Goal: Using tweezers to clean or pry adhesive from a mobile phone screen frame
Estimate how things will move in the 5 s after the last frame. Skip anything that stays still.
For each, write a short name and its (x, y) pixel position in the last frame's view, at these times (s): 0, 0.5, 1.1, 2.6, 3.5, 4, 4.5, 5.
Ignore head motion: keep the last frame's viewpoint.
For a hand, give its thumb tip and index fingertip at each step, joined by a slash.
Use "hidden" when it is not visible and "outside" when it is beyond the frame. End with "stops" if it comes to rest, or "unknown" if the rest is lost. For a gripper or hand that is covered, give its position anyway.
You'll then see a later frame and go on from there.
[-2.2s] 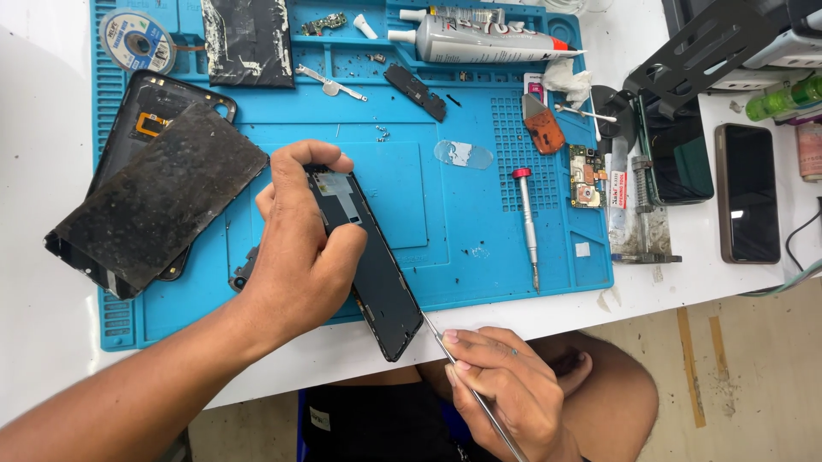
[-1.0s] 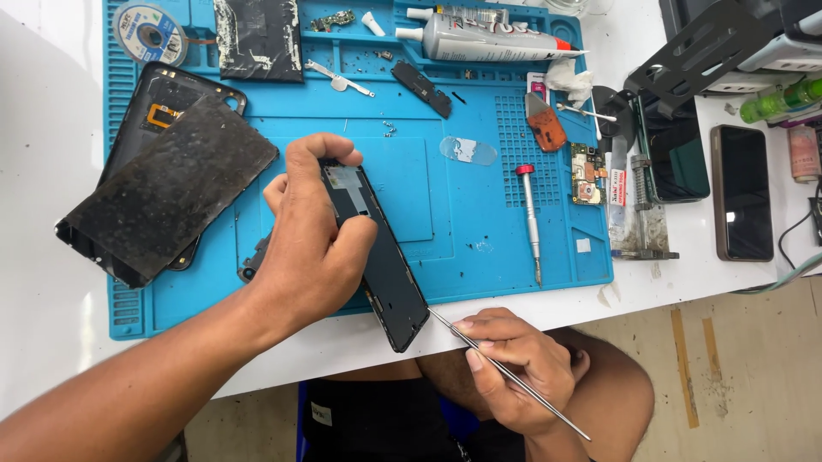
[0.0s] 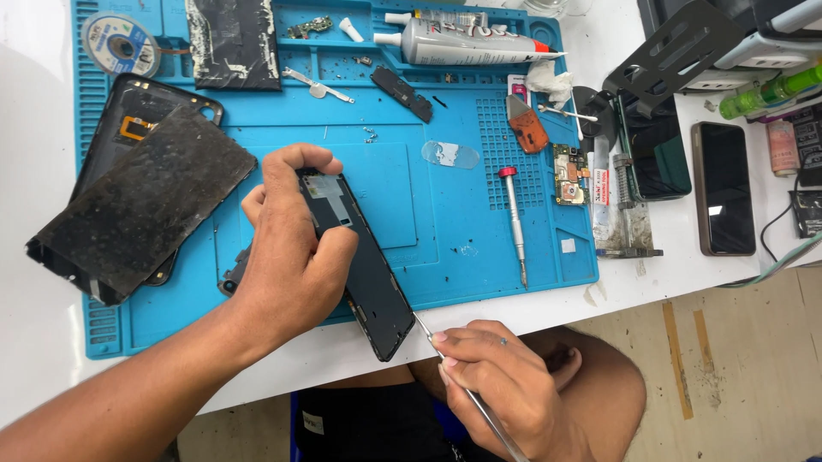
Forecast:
long metal tweezers: (473, 394) (464, 382) (497, 377) (494, 383) (478, 384) (491, 387) stops
right hand: (444, 366)/(449, 370) (433, 349)/(438, 352) (459, 354)/(467, 350) (450, 351)/(459, 354) (439, 347)/(450, 353) (449, 348)/(459, 355) (444, 347)/(457, 353) (442, 348)/(453, 350)

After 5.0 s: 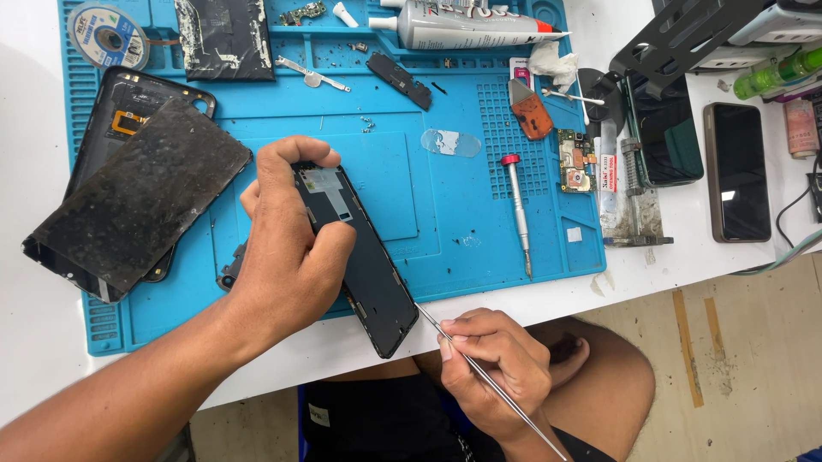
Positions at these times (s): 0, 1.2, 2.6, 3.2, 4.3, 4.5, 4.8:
long metal tweezers: (491, 381) (487, 381) (475, 368) (463, 372) (469, 367) (469, 366) (463, 364)
right hand: (444, 343)/(455, 344) (443, 344)/(455, 347) (433, 336)/(443, 330) (425, 333)/(432, 332) (428, 332)/(438, 327) (429, 331)/(437, 328) (423, 326)/(430, 324)

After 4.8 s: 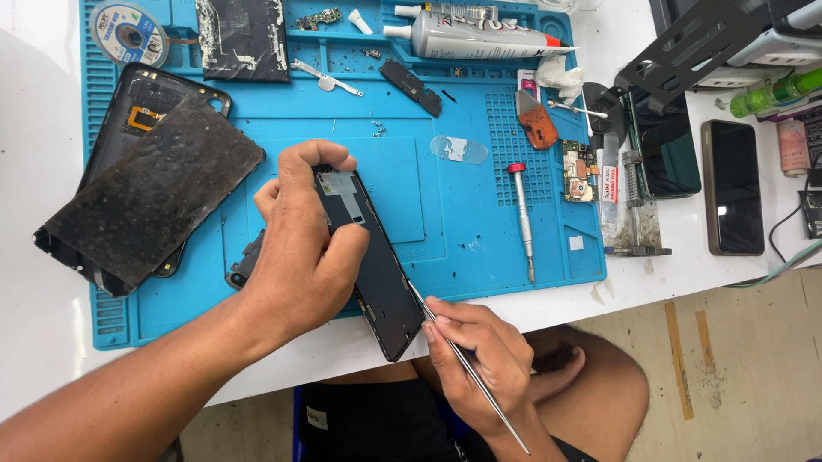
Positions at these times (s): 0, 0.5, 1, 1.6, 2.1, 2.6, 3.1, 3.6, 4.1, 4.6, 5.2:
long metal tweezers: (469, 367) (460, 361) (455, 342) (492, 349) (483, 350) (480, 352) (465, 347) (480, 350) (468, 355) (460, 340) (466, 355)
right hand: (429, 328)/(437, 326) (420, 316)/(428, 315) (415, 302)/(424, 300) (450, 318)/(462, 322) (441, 324)/(452, 325) (436, 323)/(451, 325) (430, 317)/(436, 315) (443, 321)/(452, 322) (432, 325)/(441, 323) (426, 309)/(434, 311) (431, 323)/(442, 324)

